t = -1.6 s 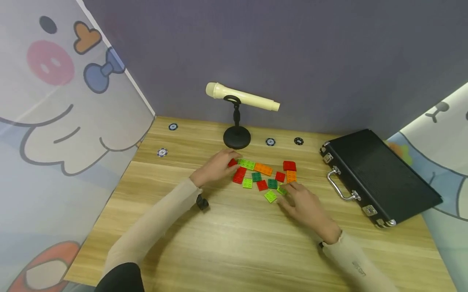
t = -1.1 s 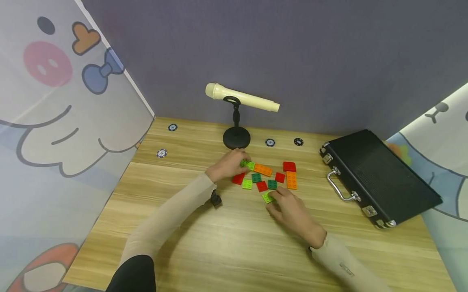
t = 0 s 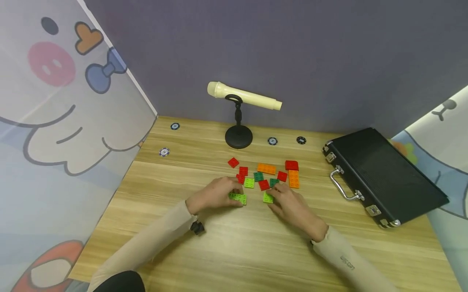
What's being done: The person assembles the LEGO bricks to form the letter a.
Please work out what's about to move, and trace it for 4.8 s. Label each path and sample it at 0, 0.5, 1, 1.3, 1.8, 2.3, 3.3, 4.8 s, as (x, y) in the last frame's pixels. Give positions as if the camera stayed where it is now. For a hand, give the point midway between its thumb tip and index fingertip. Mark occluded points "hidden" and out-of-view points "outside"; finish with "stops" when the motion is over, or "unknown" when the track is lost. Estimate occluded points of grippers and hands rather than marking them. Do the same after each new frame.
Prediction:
square lime green brick: (268, 198) (264, 201) (251, 199) (249, 199) (249, 199) (249, 199) (252, 201) hidden
square lime green brick: (284, 192) (284, 192) (284, 192) (284, 192) (284, 192) (284, 192) (282, 197) (236, 200)
left hand: (242, 204) (238, 207) (235, 204) (235, 204) (235, 204) (235, 204) (238, 205) (231, 204)
right hand: (267, 203) (263, 206) (248, 205) (246, 203) (246, 204) (246, 204) (284, 201) (235, 205)

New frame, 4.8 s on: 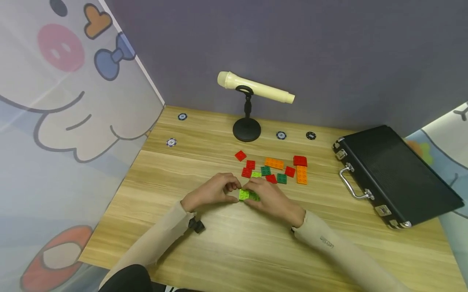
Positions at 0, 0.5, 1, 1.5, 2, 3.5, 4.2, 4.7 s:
square lime green brick: (256, 174) (256, 174) (256, 174) (256, 174) (255, 176) (242, 194) stops
right hand: (242, 200) (241, 199) (240, 199) (240, 199) (253, 181) (239, 200) stops

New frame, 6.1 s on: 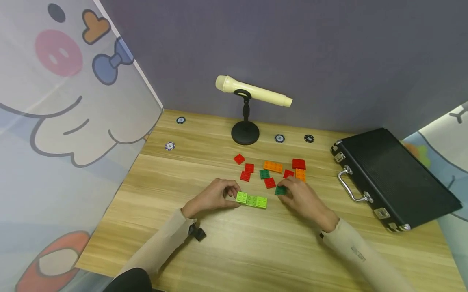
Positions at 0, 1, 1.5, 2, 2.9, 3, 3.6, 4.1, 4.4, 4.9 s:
square dark green brick: (281, 191) (263, 201) (262, 201) (262, 202) (262, 201) (260, 202) hidden hidden hidden hidden
square red brick: (270, 183) (270, 183) (270, 183) (269, 184) (269, 190) (267, 196) (263, 200) stops
right hand: (280, 194) (260, 206) (259, 206) (266, 191) (268, 196) (265, 202) (260, 205) (259, 205) (259, 205) (264, 185)

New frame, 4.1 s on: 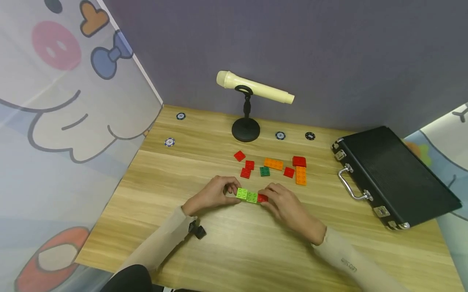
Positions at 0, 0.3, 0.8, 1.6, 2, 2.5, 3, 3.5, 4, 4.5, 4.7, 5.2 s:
square dark green brick: (265, 171) (265, 171) (263, 171) (266, 183) (260, 185) (243, 195) stops
square red brick: (289, 172) (289, 172) (289, 172) (289, 172) (289, 172) (289, 172) (289, 172) (289, 172) (289, 172) (286, 173) (284, 176) (281, 182)
right hand: (259, 203) (259, 203) (264, 183) (265, 187) (258, 189) (240, 200) (240, 201) (240, 201) (240, 200) (283, 179) (282, 182) (279, 186)

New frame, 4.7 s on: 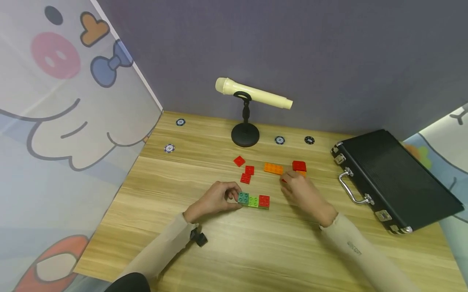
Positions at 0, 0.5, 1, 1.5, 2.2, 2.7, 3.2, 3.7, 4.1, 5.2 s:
square red brick: (284, 180) (281, 186) (278, 189) (265, 203) (264, 200) (264, 201) (264, 201) (264, 205) (265, 201) hidden
square red brick: (249, 170) (249, 170) (249, 170) (249, 170) (249, 170) (249, 170) (249, 170) (249, 170) (250, 171) (246, 195)
right hand: (282, 187) (279, 190) (276, 192) (261, 207) (261, 205) (261, 206) (261, 206) (260, 198) (249, 174) (244, 201)

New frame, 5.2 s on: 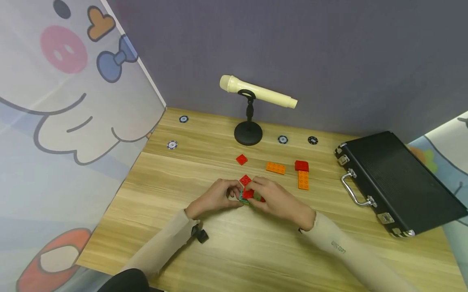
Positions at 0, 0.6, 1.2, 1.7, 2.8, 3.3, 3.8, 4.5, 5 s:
square red brick: (246, 181) (246, 181) (246, 181) (246, 181) (247, 181) (253, 178) (265, 183) (266, 200) (266, 201)
right hand: (246, 200) (243, 202) (242, 202) (242, 202) (245, 185) (250, 183) (262, 188) (263, 204) (263, 205)

